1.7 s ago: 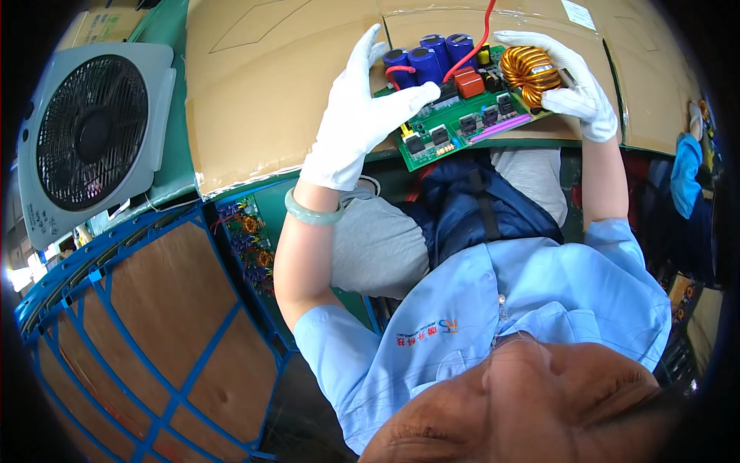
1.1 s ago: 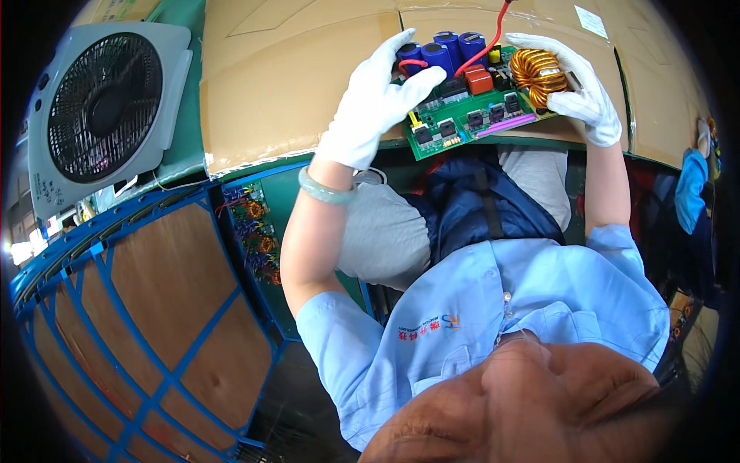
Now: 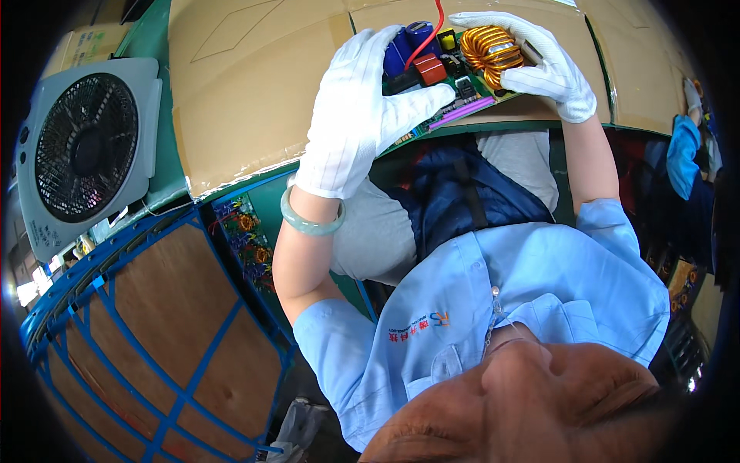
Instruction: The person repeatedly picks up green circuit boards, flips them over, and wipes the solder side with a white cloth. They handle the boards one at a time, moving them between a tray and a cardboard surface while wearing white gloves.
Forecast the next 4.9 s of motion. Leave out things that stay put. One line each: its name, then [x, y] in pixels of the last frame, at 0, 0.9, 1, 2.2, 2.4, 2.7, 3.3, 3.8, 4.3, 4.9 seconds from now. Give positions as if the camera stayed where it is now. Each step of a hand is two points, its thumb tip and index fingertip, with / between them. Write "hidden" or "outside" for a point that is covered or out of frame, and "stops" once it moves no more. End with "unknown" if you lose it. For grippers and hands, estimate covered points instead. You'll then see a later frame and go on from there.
green circuit board with copper coil and blue capacitors: [445, 81] [430, 87] [429, 87] [438, 26] outside outside [417, 29] [439, 37] [409, 67] [412, 67]
small flat metal blade: [531, 52] hidden hidden hidden hidden hidden hidden [540, 41] hidden hidden
left hand: [443, 100]/[393, 30] [273, 62]/[267, 50] [264, 73]/[260, 62] [308, 48]/[303, 42] [304, 59]/[307, 51] [354, 35]/[350, 21] [466, 95]/[440, 44] [433, 90]/[428, 50] [334, 60]/[343, 23] [377, 99]/[384, 94]
right hand: [501, 76]/[467, 26] [501, 86]/[463, 30] [499, 84]/[461, 29] [502, 14]/outside outside [461, 9]/outside [521, 25]/[505, 13] [513, 36]/[495, 26] [492, 35]/[482, 13] [483, 38]/[474, 35]

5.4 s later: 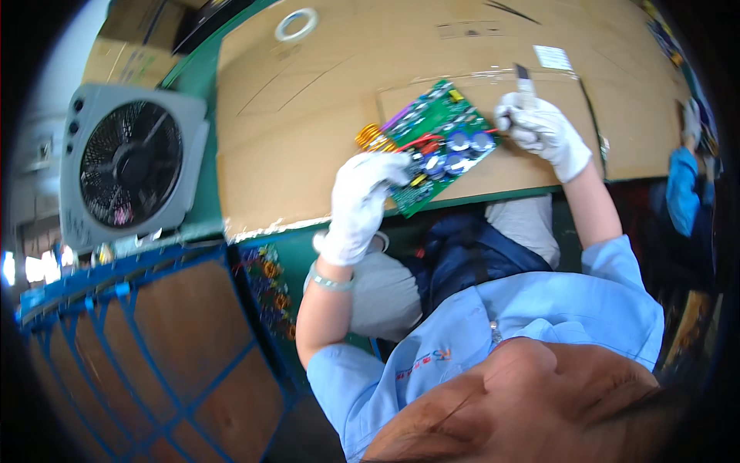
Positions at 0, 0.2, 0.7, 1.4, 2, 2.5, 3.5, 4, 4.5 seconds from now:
green circuit board with copper coil and blue capacitors: [435, 147] [440, 146] [432, 143] [438, 99] [454, 100] [451, 112] [435, 155] [448, 175] [450, 172]
small flat metal blade: [525, 86] [532, 91] [532, 80] [513, 44] [531, 51] [534, 60] [454, 91] [403, 116] [428, 105]
left hand: [391, 185]/[400, 181] [395, 183]/[402, 182] [382, 155]/[393, 156] [382, 96]/[380, 90] [392, 100]/[393, 93] [390, 113]/[392, 106] [403, 156]/[371, 118] [421, 164]/[385, 131] [418, 163]/[389, 128]
right hand: [513, 110]/[504, 113] [523, 115]/[510, 121] [524, 106]/[510, 103] [502, 65]/[489, 60] [515, 65]/[501, 64] [518, 75]/[502, 72] [442, 85]/[443, 79] [421, 133]/[428, 118] [435, 124]/[447, 111]

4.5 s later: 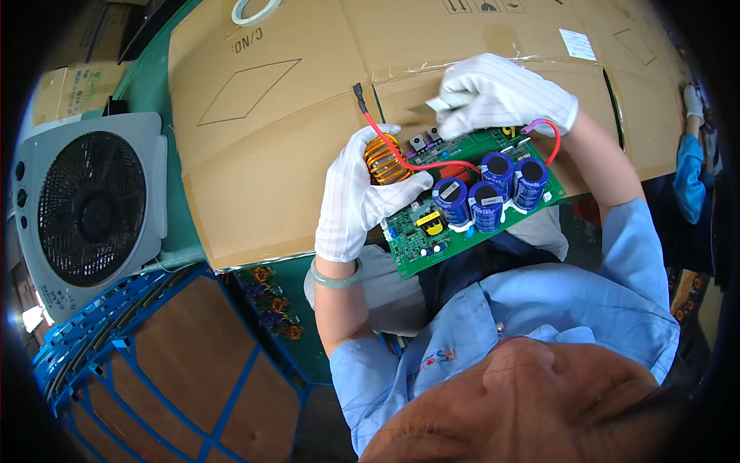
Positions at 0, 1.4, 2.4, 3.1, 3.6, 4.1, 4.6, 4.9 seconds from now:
green circuit board with copper coil and blue capacitors: [467, 191] [462, 191] [422, 172] [428, 173] [453, 156] [452, 172] stops
small flat metal blade: [437, 104] [461, 84] hidden [475, 80] [541, 89] [602, 106] [586, 102] [578, 101]
left hand: [430, 182]/[389, 136] [420, 185]/[388, 138] [386, 158]/[370, 132] [369, 151]/[367, 135] [413, 179]/[370, 139] [381, 174]/[385, 148] [377, 167]/[388, 145] [376, 169]/[385, 146]
right hand: [447, 131]/[459, 111] [474, 104]/[492, 92] [468, 131]/[478, 111] [487, 129]/[499, 106] [469, 57]/[467, 54] [584, 133]/[561, 116] [554, 144]/[535, 121] [553, 143]/[533, 122]

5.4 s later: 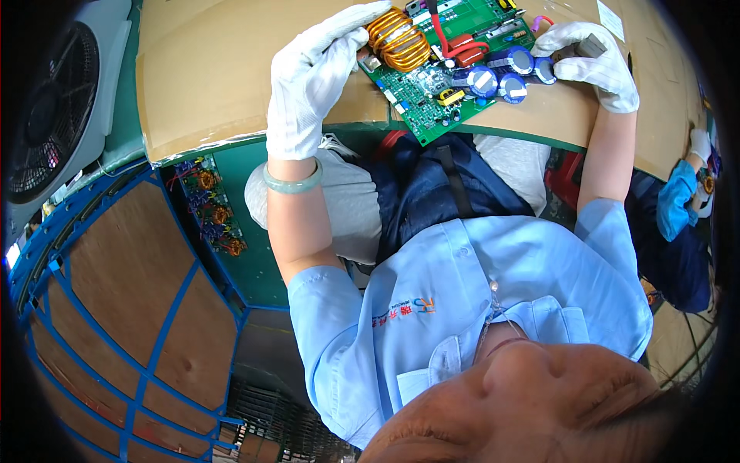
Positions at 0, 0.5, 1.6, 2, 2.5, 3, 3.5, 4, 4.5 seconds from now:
green circuit board with copper coil and blue capacitors: [449, 60] [450, 60] [447, 61] [450, 61] [460, 62] [396, 7] [376, 14] stops
small flat metal blade: [591, 46] [591, 44] [581, 45] [576, 48] [568, 53] outside outside outside outside
left hand: [352, 32]/[364, 12] [350, 32]/[357, 10] [346, 33]/[357, 13] [351, 31]/[360, 10] [410, 71]/[447, 40] [353, 58]/[339, 19] [375, 92]/[348, 40] [369, 97]/[339, 44] [358, 84]/[342, 39]
right hand: [566, 75]/[552, 47] [564, 72]/[550, 45] [560, 74]/[542, 41] [566, 82]/[545, 44] [564, 84]/[536, 41] outside outside outside outside

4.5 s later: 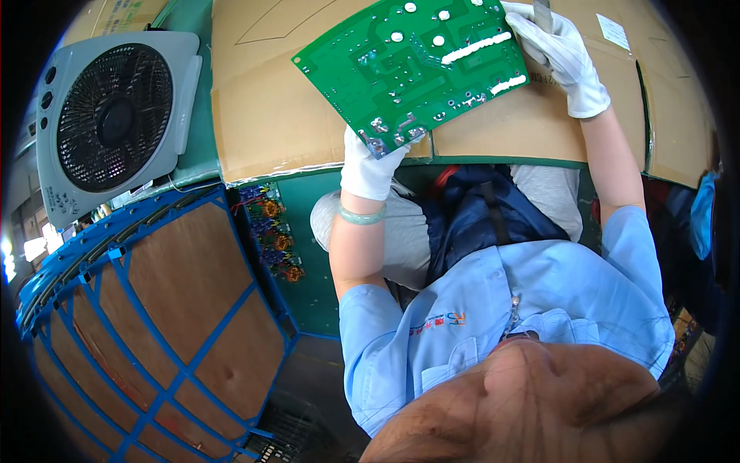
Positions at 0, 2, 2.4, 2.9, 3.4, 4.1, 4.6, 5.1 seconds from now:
green circuit board with copper coil and blue capacitors: [414, 67] [403, 70] [404, 66] [400, 74] [408, 73] stops
small flat metal blade: [542, 14] [459, 85] [476, 93] [552, 15] [549, 26] [460, 54] [442, 47] [442, 44]
left hand: [405, 127]/[390, 89] [418, 120]/[399, 88] [413, 120]/[400, 88] [407, 126]/[395, 97] [402, 134]/[399, 107] [406, 135]/[402, 106] [411, 133]/[403, 104] [408, 127]/[399, 97]
right hand: [507, 22]/[499, 18] [481, 93]/[486, 80] [500, 100]/[497, 81] [518, 24]/[499, 4] [516, 42]/[497, 24] [491, 67]/[483, 39] [472, 58]/[460, 32] [474, 50]/[463, 29]

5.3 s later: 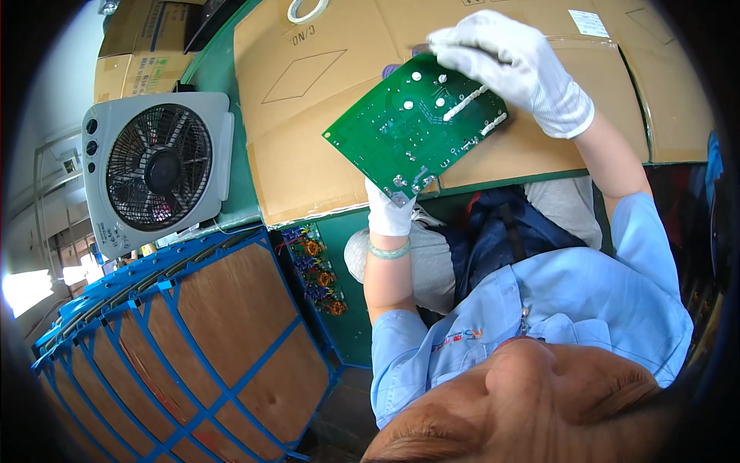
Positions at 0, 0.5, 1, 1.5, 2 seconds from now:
small flat metal blade: [423, 47] [420, 95] [421, 78] [415, 82] [417, 84]
right hand: [450, 63]/[441, 47] [446, 99]/[438, 79] [448, 89]/[440, 71] stops

